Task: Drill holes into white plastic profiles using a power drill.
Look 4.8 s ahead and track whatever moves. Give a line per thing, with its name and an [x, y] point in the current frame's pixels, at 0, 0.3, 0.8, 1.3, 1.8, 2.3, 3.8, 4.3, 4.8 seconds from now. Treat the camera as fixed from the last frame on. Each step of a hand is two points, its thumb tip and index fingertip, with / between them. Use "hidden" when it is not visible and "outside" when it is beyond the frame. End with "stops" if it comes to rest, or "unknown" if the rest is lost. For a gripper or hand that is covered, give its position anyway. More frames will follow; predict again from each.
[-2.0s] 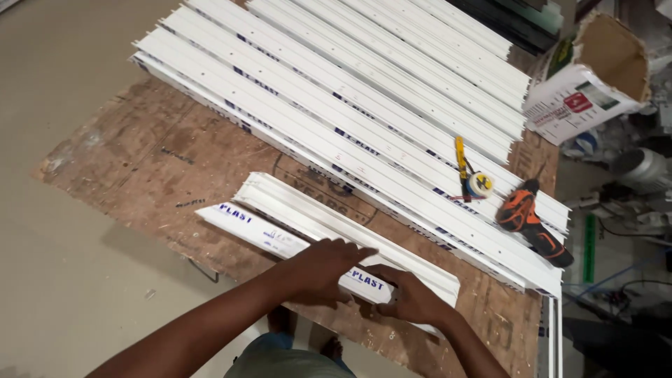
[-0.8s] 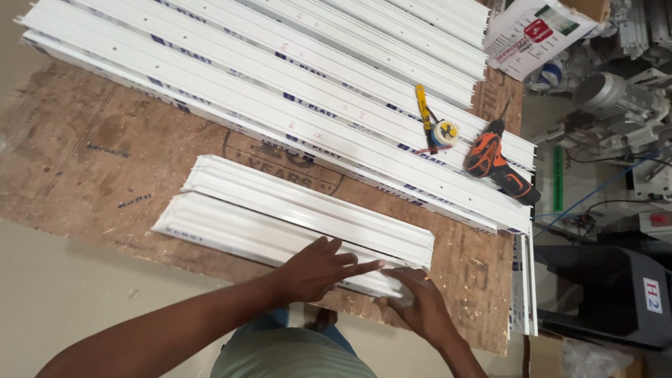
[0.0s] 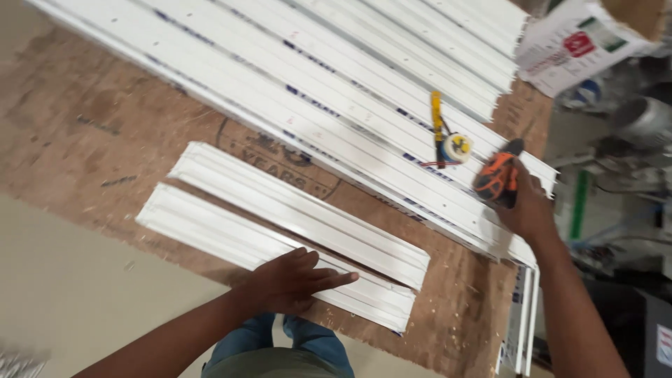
orange and black cordless drill: [501, 176] [502, 175] [455, 334] [415, 343] [400, 334] [393, 305] [413, 298] [406, 298] [403, 303]
short white plastic profile: [273, 252] [273, 254] [264, 245] [258, 242] [257, 244] [259, 254] [281, 262] stops
left hand: [309, 291]/[354, 273] [306, 294]/[353, 269] [308, 289]/[354, 258] [310, 290]/[352, 257] [312, 289]/[352, 257] [338, 310]/[359, 227] [422, 331]/[442, 293] stops
right hand: [499, 207]/[521, 158] [494, 200]/[518, 150] [444, 341]/[459, 292] [409, 360]/[426, 312] [398, 350]/[415, 308] [387, 325]/[383, 285] [390, 324]/[401, 301] stops

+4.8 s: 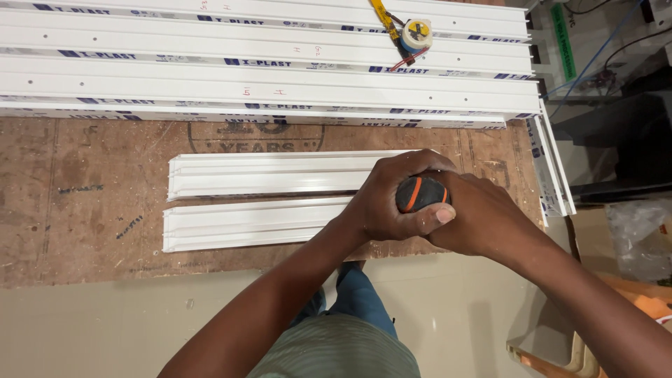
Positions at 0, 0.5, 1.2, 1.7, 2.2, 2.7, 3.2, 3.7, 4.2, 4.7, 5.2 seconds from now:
orange and black cordless drill: [422, 194] [425, 190] [434, 202] [460, 209] [502, 223] [521, 210] [498, 228] [403, 235] [349, 221] [347, 216] [338, 206]
short white plastic profile: [304, 222] [304, 222] [308, 226] [305, 228] [332, 215] [331, 207] [331, 225] [329, 218] [318, 223] stops
left hand: [449, 217]/[452, 177] [450, 217]/[454, 173] [237, 265]/[234, 214] [243, 254]/[235, 224] [291, 222]/[290, 187] [266, 234]/[297, 168] [283, 250]/[315, 179] [277, 248]/[298, 200] [275, 251]/[290, 201] [276, 250]/[290, 199] [285, 249]/[282, 190]
right hand: [428, 227]/[427, 202] [417, 226]/[419, 203] [422, 239]/[423, 211] [442, 247]/[431, 206] [480, 266]/[481, 230] [499, 252]/[496, 217] [473, 265]/[475, 219] [391, 271]/[381, 221] [340, 256]/[329, 204] [338, 250]/[327, 201] [333, 244]/[331, 213]

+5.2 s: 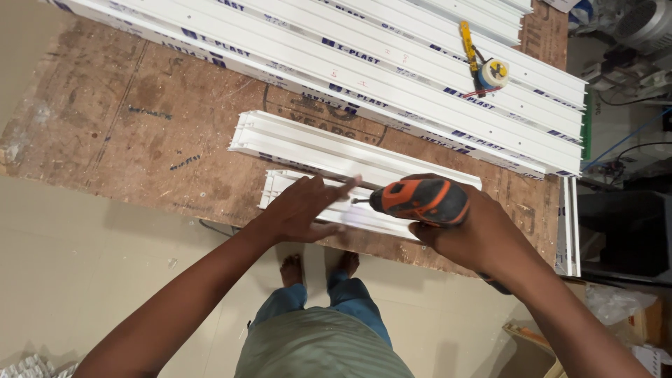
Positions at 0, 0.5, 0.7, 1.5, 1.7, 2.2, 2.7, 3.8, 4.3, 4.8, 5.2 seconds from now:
orange and black cordless drill: [423, 200] [419, 196] [419, 195] [418, 194] [420, 193] [420, 191] [418, 189] [583, 268] [603, 290] [621, 288] [619, 289]
short white plastic profile: [376, 212] [384, 222] [384, 222] [384, 222] [384, 222] [384, 222] [384, 222] [391, 231] [362, 238] stops
short white plastic profile: [356, 156] [356, 156] [356, 156] [356, 156] [356, 156] [356, 156] [356, 156] [356, 156] [363, 181] [367, 155] [367, 153]
left hand: [339, 228]/[356, 174] [435, 200]/[456, 175] [432, 191]/[457, 172] [425, 187]/[451, 160] [426, 188]/[452, 162] [425, 182]/[451, 154] [421, 183]/[448, 156] [373, 257]/[391, 231] [402, 219]/[412, 198] [425, 169]/[426, 155] [421, 177]/[446, 133]
right hand: [410, 232]/[411, 205] [402, 228]/[413, 203] [402, 228]/[415, 207] [399, 225]/[410, 203] [399, 225]/[411, 202] [398, 223]/[408, 196] [397, 222]/[409, 196] [558, 290]/[562, 253] [579, 306]/[587, 264] [594, 307]/[605, 271] [593, 308]/[602, 274]

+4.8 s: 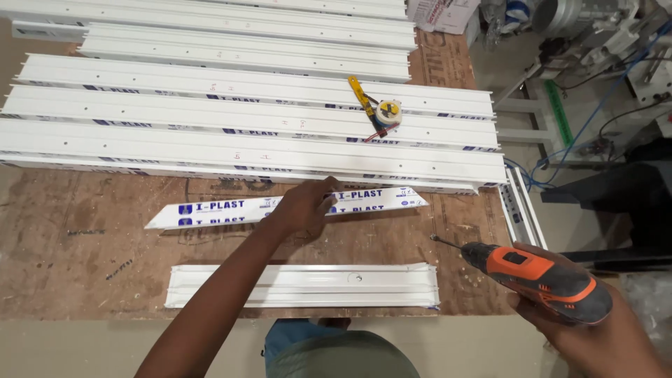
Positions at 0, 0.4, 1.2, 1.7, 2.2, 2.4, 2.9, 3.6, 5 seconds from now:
orange and black cordless drill: [539, 279] [539, 280] [471, 245] [410, 231] [405, 227] [405, 226] [383, 217] [382, 210] [381, 212]
short white plastic profile: [289, 207] [287, 205] [295, 221] [285, 222] stops
left hand: [335, 208]/[336, 193] [335, 215]/[348, 168] [343, 250]/[361, 209] [339, 252]/[349, 205] [340, 253]/[348, 204] [340, 253]/[347, 204] [369, 226]/[376, 153] [377, 205]/[409, 175] [372, 205]/[401, 186]
right hand: [516, 308]/[522, 265] [518, 309]/[523, 268] [452, 276]/[452, 227] [396, 257]/[395, 217] [393, 254]/[391, 214] [391, 253]/[390, 215] [379, 246]/[373, 215] [383, 236]/[384, 220] [386, 236]/[382, 214]

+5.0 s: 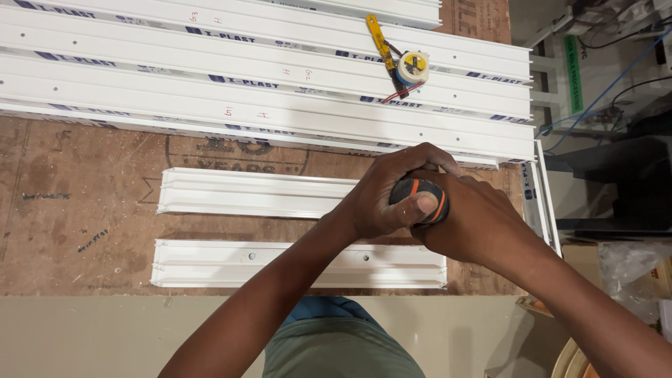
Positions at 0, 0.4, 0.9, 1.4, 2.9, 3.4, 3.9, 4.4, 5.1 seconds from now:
orange and black cordless drill: [421, 202] [419, 200] [420, 194] [420, 197] [377, 214] [329, 218] [267, 205] [264, 202] [257, 191]
short white plastic profile: [296, 196] [296, 196] [296, 196] [296, 192] [294, 165] [262, 187] [266, 195] stops
left hand: [429, 205]/[451, 174] [428, 205]/[449, 174] [430, 203]/[449, 163] [239, 209]/[236, 170] [220, 185]/[256, 124] [218, 205]/[249, 159] [218, 203]/[245, 167] [218, 207]/[243, 162] [234, 227]/[291, 160]
right hand: [418, 227]/[414, 198] [412, 230]/[409, 195] [410, 227]/[411, 202] [406, 229]/[405, 193] [347, 253]/[361, 203] [298, 246]/[317, 199] [241, 236]/[260, 185] [241, 231]/[257, 184] [260, 234]/[280, 197]

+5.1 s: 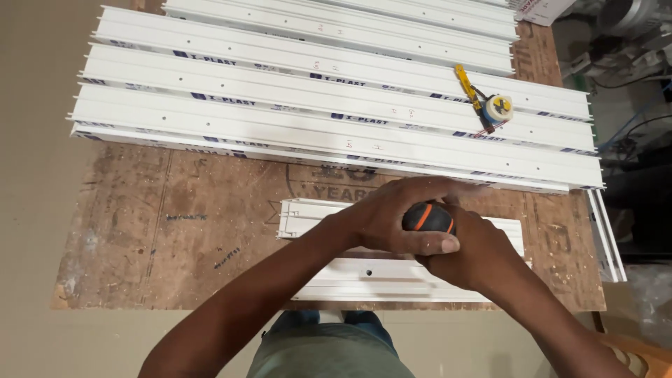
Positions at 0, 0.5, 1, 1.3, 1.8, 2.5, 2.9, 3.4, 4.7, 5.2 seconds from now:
orange and black cordless drill: [428, 220] [416, 218] [414, 215] [414, 214] [415, 217] [461, 230] [616, 258] [569, 279] [571, 269] [571, 269]
left hand: [452, 252]/[477, 193] [434, 244]/[455, 205] [432, 239]/[453, 201] [432, 239]/[452, 200] [436, 241]/[456, 201] [349, 215]/[356, 195] [367, 235]/[357, 231] [369, 234]/[358, 235] [297, 294]/[279, 280] [285, 320]/[274, 309]
right hand: [421, 259]/[427, 225] [422, 256]/[422, 225] [418, 253]/[419, 227] [417, 252]/[417, 228] [416, 252]/[415, 226] [443, 263]/[436, 223] [586, 283]/[599, 243] [570, 307]/[585, 256] [515, 260]/[502, 242] [462, 244]/[455, 238]

